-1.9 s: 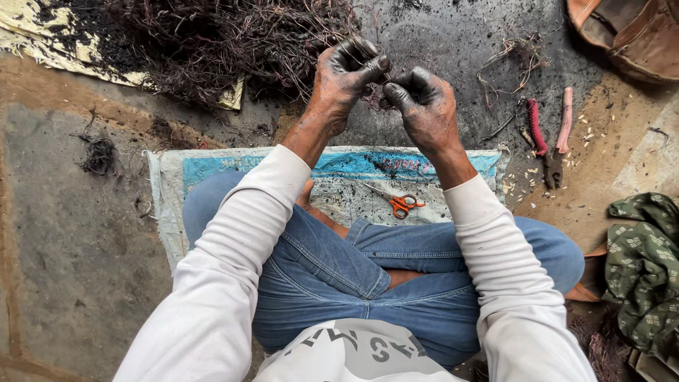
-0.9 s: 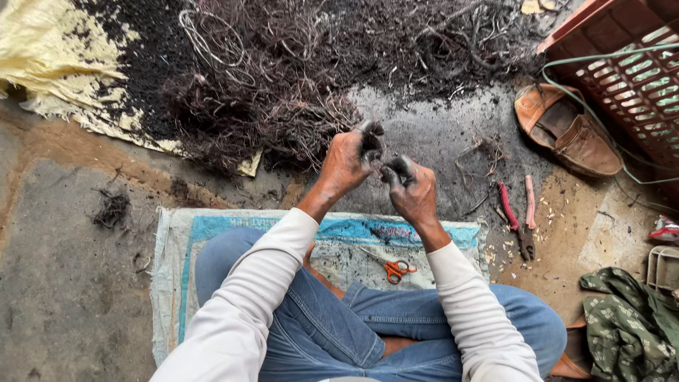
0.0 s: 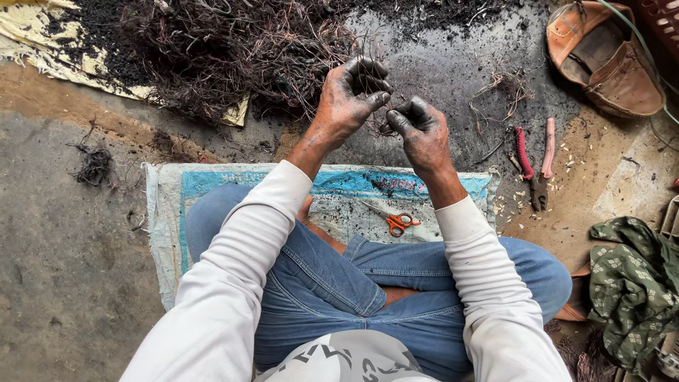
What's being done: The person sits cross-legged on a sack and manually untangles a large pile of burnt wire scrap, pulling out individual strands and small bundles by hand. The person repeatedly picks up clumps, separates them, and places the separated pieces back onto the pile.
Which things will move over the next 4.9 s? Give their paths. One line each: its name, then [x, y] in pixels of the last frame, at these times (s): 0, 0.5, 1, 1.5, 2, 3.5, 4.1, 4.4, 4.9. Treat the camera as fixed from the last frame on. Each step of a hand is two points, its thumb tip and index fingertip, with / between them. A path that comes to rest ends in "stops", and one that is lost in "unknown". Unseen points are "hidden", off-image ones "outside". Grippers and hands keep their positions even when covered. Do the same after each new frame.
thin copper wire strands: [384, 117] [384, 113] [409, 89] [427, 80] [341, 90] [315, 90] [263, 59] [297, 68] [344, 89]
small clump of burnt wire: hidden hidden hidden hidden hidden [336, 41] [402, 44] [426, 77] [413, 103]
large tangle of burnt wire: [292, 62] [292, 62] [292, 62] [292, 62] [292, 62] [292, 62] [298, 54] [282, 62] [303, 75]
left hand: [388, 97]/[386, 76] [381, 85]/[378, 68] [348, 65]/[348, 57] [367, 105]/[372, 125] [368, 101]/[367, 98] [348, 98]/[343, 98] [282, 65]/[298, 64] [318, 65]/[323, 69] [385, 100]/[379, 97]
right hand: [390, 115]/[393, 118] [392, 114]/[394, 117] [421, 97]/[421, 99] [430, 100]/[425, 94] [369, 137]/[364, 128] [322, 52]/[331, 23] [417, 59]/[423, 39] [454, 89]/[449, 78] [438, 115]/[440, 95]

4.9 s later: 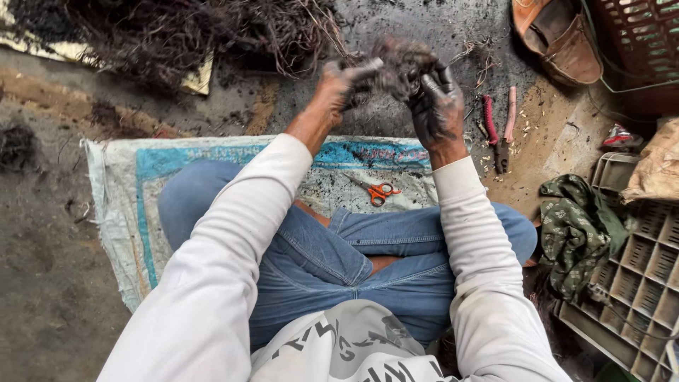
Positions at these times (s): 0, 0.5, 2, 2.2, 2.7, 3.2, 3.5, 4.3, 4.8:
thin copper wire strands: [335, 45] [370, 33] stops
small clump of burnt wire: [401, 64] [421, 56] [427, 53] [438, 52] [436, 56] [436, 70] [428, 82] [424, 95] [424, 94]
left hand: [371, 61]/[360, 60] [402, 79]/[389, 67] [409, 63]/[396, 48] [420, 69]/[413, 46] [422, 81]/[425, 62] [429, 87]/[434, 48] [429, 65]/[426, 56] [423, 76]/[418, 70] [431, 67]/[427, 66]
right hand: [427, 76]/[429, 54] [445, 80]/[454, 57] [448, 73]/[456, 74] [451, 71]/[462, 74] [445, 72]/[450, 55] [438, 78]/[453, 73] [431, 83]/[435, 71] [428, 80]/[451, 70] [447, 74]/[445, 69]

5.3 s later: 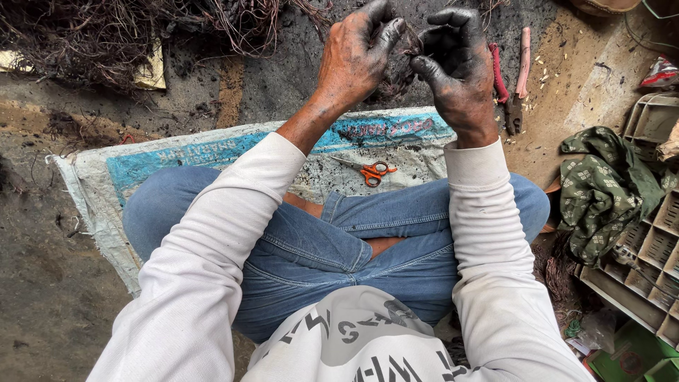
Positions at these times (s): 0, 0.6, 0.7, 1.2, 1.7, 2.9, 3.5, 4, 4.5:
left hand: [401, 25]/[397, 8] [410, 41]/[411, 35] [411, 44]/[410, 40] [410, 44]/[417, 43] [408, 36]/[407, 44] [412, 32]/[405, 29] [409, 34]/[406, 42] [408, 33]/[408, 30] [401, 46]/[400, 41]
right hand: [414, 60]/[433, 24] [421, 45]/[439, 25] [423, 42]/[438, 30] [426, 38]/[426, 35] [414, 42]/[422, 23] [421, 41]/[418, 38] [437, 34]/[438, 16] [417, 45]/[438, 26] [411, 47]/[415, 28]

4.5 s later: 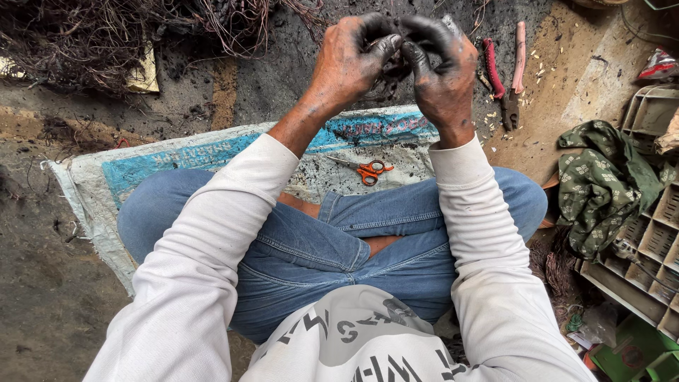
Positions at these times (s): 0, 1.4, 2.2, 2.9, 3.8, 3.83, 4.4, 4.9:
small clump of burnt wire: [396, 62] [379, 79] [382, 67] [385, 43] [388, 47] [388, 47] [383, 45] [380, 55]
left hand: [393, 44]/[392, 38] [343, 64]/[354, 57] [384, 42]/[376, 29] [388, 32]/[387, 25] [397, 29]/[402, 22] [397, 29]/[402, 22] [394, 36]/[397, 27] [396, 34]/[386, 33]
right hand: [402, 44]/[405, 25] [400, 62]/[399, 60] [401, 45]/[404, 33] [399, 30]/[405, 16] [400, 28]/[406, 10] [400, 29]/[406, 12] [400, 27]/[399, 6] [398, 34]/[400, 24]

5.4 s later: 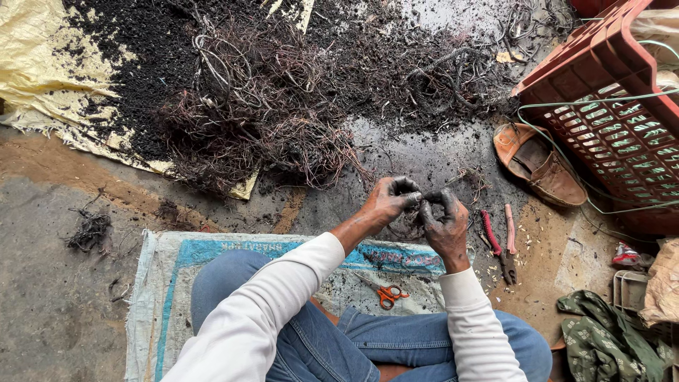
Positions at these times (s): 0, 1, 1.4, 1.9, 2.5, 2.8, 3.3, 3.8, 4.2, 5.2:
left hand: [420, 197]/[419, 197] [409, 195]/[417, 192] [407, 198]/[412, 191] [405, 190]/[410, 186] [414, 195]/[414, 187] [414, 196]/[414, 191] [413, 193]/[418, 189] [413, 194]/[419, 187] [414, 194]/[418, 189] [411, 184]/[411, 172]

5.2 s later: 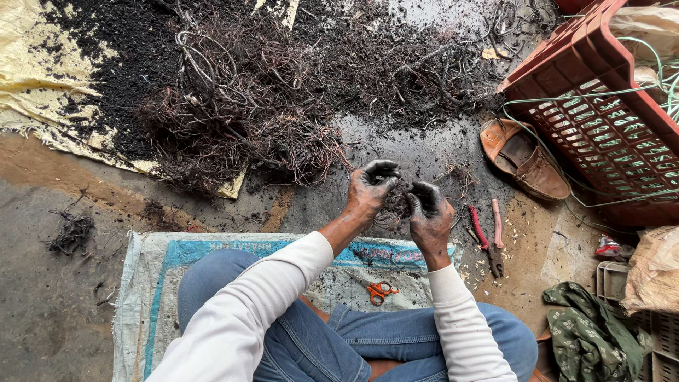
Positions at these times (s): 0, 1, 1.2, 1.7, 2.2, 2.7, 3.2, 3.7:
small clump of burnt wire: [397, 202] [408, 181] [406, 179] [410, 198] [410, 198] [405, 193] [411, 196] [411, 198]
left hand: [398, 181]/[397, 168] [416, 213]/[408, 176] [402, 204]/[411, 175] [406, 213]/[412, 193] [406, 207]/[412, 188] [398, 200]/[413, 179] [394, 205]/[417, 189] [402, 206]/[419, 188]
right hand: [409, 195]/[412, 184] [424, 191]/[432, 180] [422, 192]/[427, 183] [433, 190]/[424, 195] [430, 189]/[423, 193] [417, 194]/[421, 185] [429, 189]/[425, 192] [430, 188]/[426, 187]

